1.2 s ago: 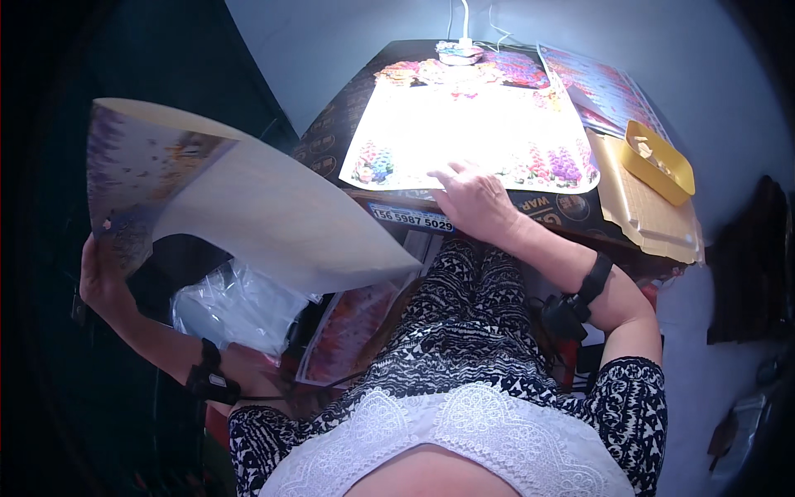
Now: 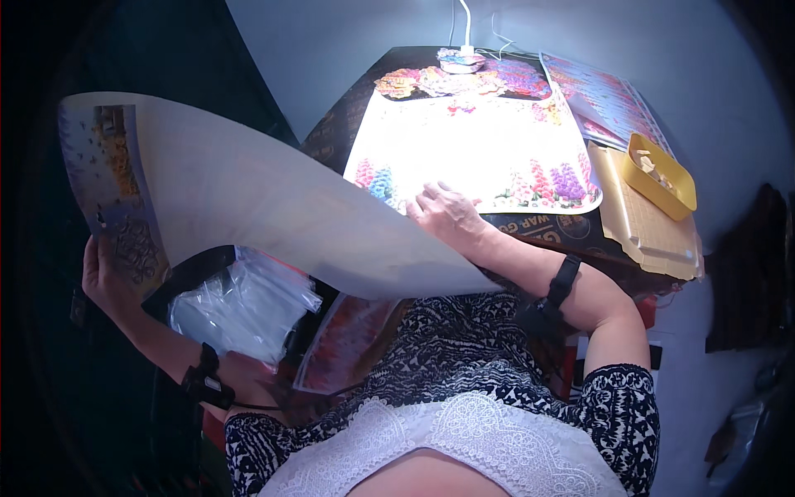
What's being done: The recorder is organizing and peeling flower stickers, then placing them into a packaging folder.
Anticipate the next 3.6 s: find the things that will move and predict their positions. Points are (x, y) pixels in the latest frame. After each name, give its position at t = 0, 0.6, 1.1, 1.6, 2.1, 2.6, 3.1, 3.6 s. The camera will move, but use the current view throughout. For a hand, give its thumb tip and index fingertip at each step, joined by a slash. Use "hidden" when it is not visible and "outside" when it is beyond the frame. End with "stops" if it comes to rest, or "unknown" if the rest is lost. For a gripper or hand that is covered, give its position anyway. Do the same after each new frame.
white packaging folder with printed header flap: (255, 199) (295, 156) (305, 183) (325, 200) (367, 217) (372, 222) (366, 230) (366, 238)
colorful flower sticker sheet: (470, 152) (504, 142) (512, 102) (550, 90) (546, 157) (389, 207) (369, 203) (394, 208)
left hand: (100, 237)/(102, 226) (107, 216)/(110, 207) (139, 225)/(142, 220) (157, 231)/(164, 228) (194, 212)/(200, 206) (226, 207)/(232, 203) (255, 244)/(232, 197) (223, 250)/(229, 220)
right hand: (420, 220)/(421, 210) (466, 117)/(455, 104) (532, 69)/(522, 51) (591, 56)/(578, 38) (459, 168)/(435, 150) (317, 312)/(306, 288) (324, 336)/(311, 310) (318, 250)/(315, 197)

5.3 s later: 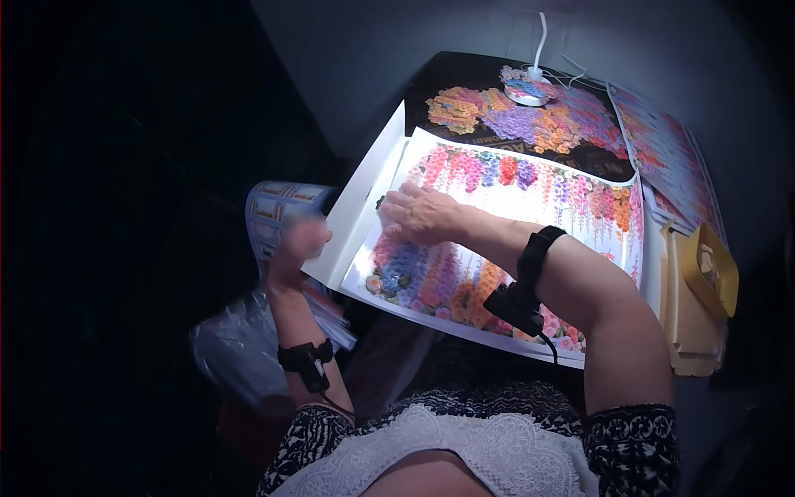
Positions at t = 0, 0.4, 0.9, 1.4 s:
white packaging folder with printed header flap: (478, 255) (486, 254) (501, 250) (486, 254)
left hand: (323, 235)/(335, 219) (334, 240)/(349, 226) (341, 280)/(349, 226) (339, 273)/(332, 262)

